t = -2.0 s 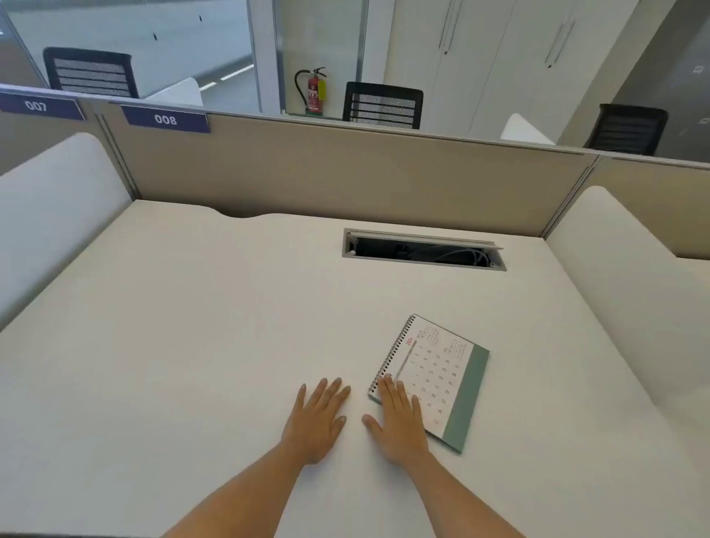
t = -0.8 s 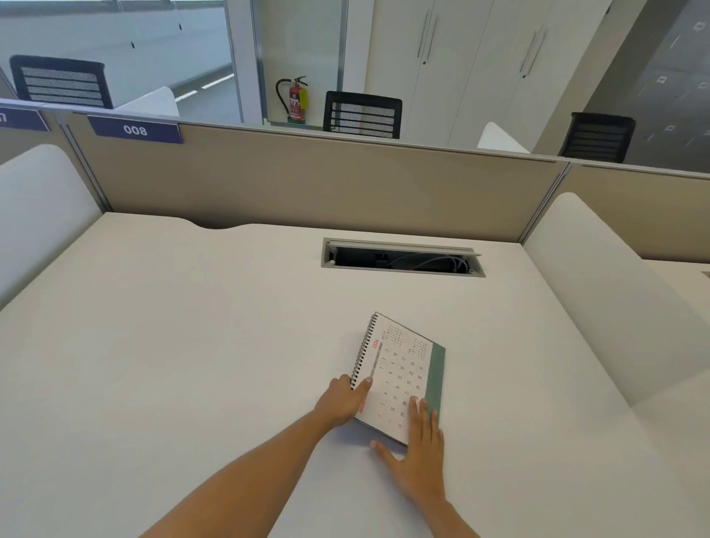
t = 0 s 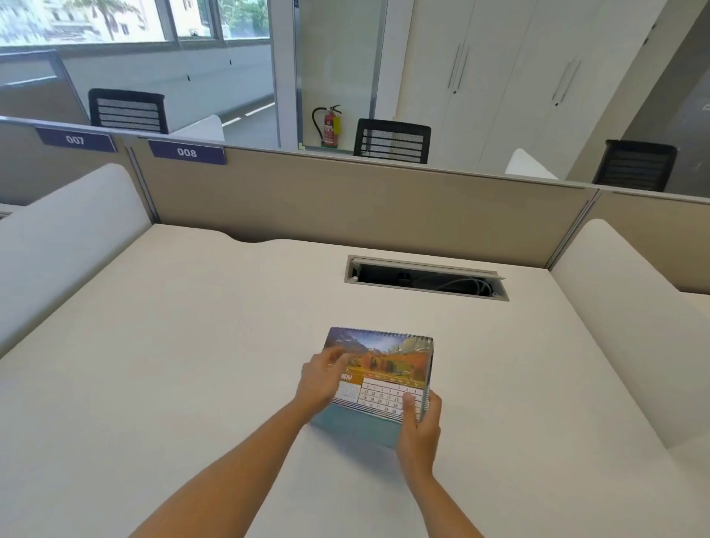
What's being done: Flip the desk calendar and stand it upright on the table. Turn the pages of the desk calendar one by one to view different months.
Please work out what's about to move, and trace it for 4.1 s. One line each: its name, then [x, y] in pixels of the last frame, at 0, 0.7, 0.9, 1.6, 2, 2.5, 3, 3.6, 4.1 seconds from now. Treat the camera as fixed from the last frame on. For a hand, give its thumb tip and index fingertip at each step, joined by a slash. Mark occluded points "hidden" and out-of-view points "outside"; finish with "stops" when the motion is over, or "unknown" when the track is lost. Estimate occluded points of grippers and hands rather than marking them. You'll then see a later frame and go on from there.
spiral-bound desk calendar with green base: [374, 384] [351, 406] [338, 406] [278, 363] [267, 310] [286, 265] [297, 261] stops
left hand: [348, 354]/[350, 353] [305, 383]/[301, 387] [290, 380]/[290, 388] [245, 335]/[226, 339] [229, 266]/[235, 292] [243, 235]/[257, 257] [262, 224]/[269, 244] [262, 271]/[246, 267] [251, 336]/[243, 317]
right hand: [409, 394]/[413, 389] [384, 413]/[412, 405] [380, 405]/[383, 407] [315, 384]/[327, 371] [307, 330]/[319, 320] [321, 277]/[325, 264] [327, 268]/[337, 263] [320, 286]/[344, 275] [314, 295]/[335, 278]

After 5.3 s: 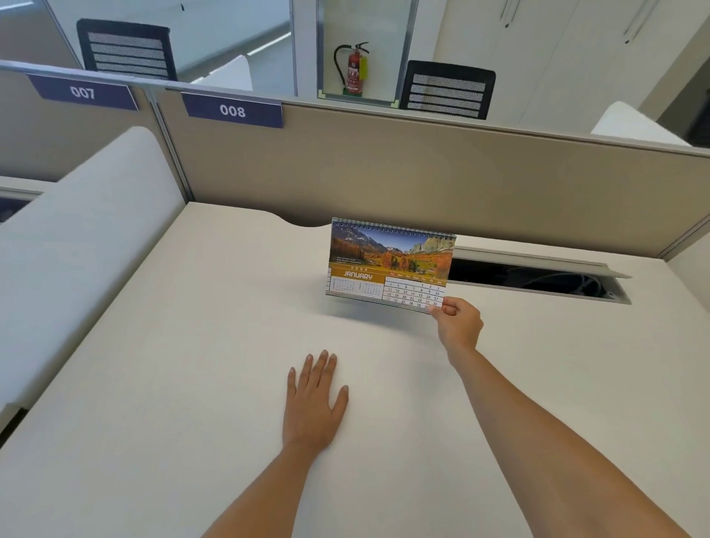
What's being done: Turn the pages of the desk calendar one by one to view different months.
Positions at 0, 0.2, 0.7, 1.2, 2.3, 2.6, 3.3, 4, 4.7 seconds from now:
right hand: [428, 306]/[438, 302] [434, 304]/[441, 302] [454, 267]/[444, 259] [448, 186]/[437, 190] [412, 310]/[432, 281] [414, 310]/[435, 285] [455, 249]/[431, 258] [444, 258]/[463, 241] [419, 308]/[431, 282]

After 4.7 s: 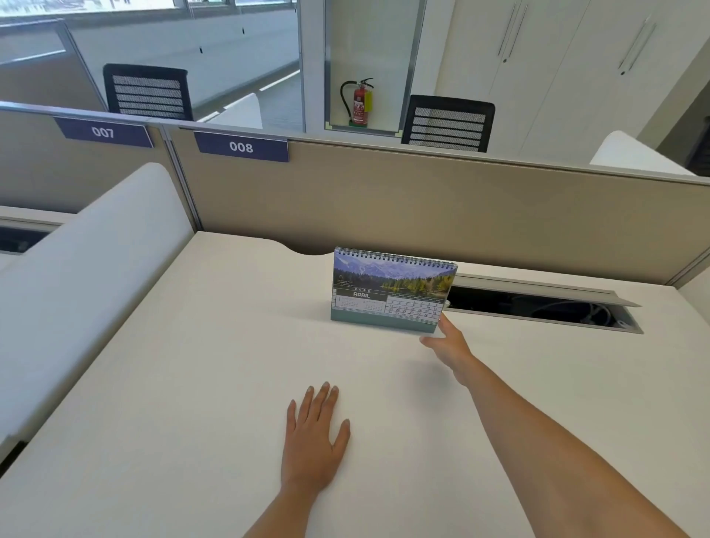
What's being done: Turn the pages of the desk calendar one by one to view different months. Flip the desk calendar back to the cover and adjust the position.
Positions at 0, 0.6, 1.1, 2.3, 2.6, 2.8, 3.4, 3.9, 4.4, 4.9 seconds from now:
left hand: [343, 420]/[334, 387] [342, 421]/[334, 386] [342, 421]/[333, 387] [343, 421]/[333, 386] [343, 421]/[333, 387] [343, 421]/[333, 386] [342, 421]/[333, 387] [342, 354]/[325, 328] [351, 316]/[338, 285] [352, 321]/[335, 293]
right hand: [421, 338]/[434, 311] [424, 330]/[429, 342] [443, 336]/[441, 331] [471, 250]/[442, 251] [448, 300]/[461, 292] [433, 317]/[449, 300] [424, 319]/[439, 300] [425, 322]/[441, 301] [420, 321]/[431, 301] [425, 330]/[434, 311]

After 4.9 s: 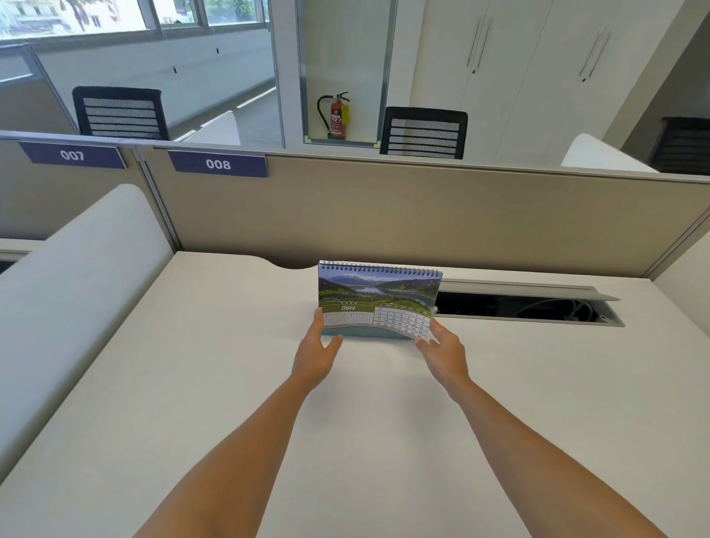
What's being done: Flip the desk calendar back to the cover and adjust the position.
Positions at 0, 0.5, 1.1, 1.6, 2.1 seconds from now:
left hand: [341, 334]/[322, 306] [326, 333]/[317, 321] [311, 286]/[323, 303] [349, 245]/[354, 243] [339, 268]/[333, 259]
right hand: [415, 338]/[422, 318] [421, 342]/[418, 344] [450, 296]/[449, 311] [420, 268]/[431, 249] [411, 308]/[428, 268]

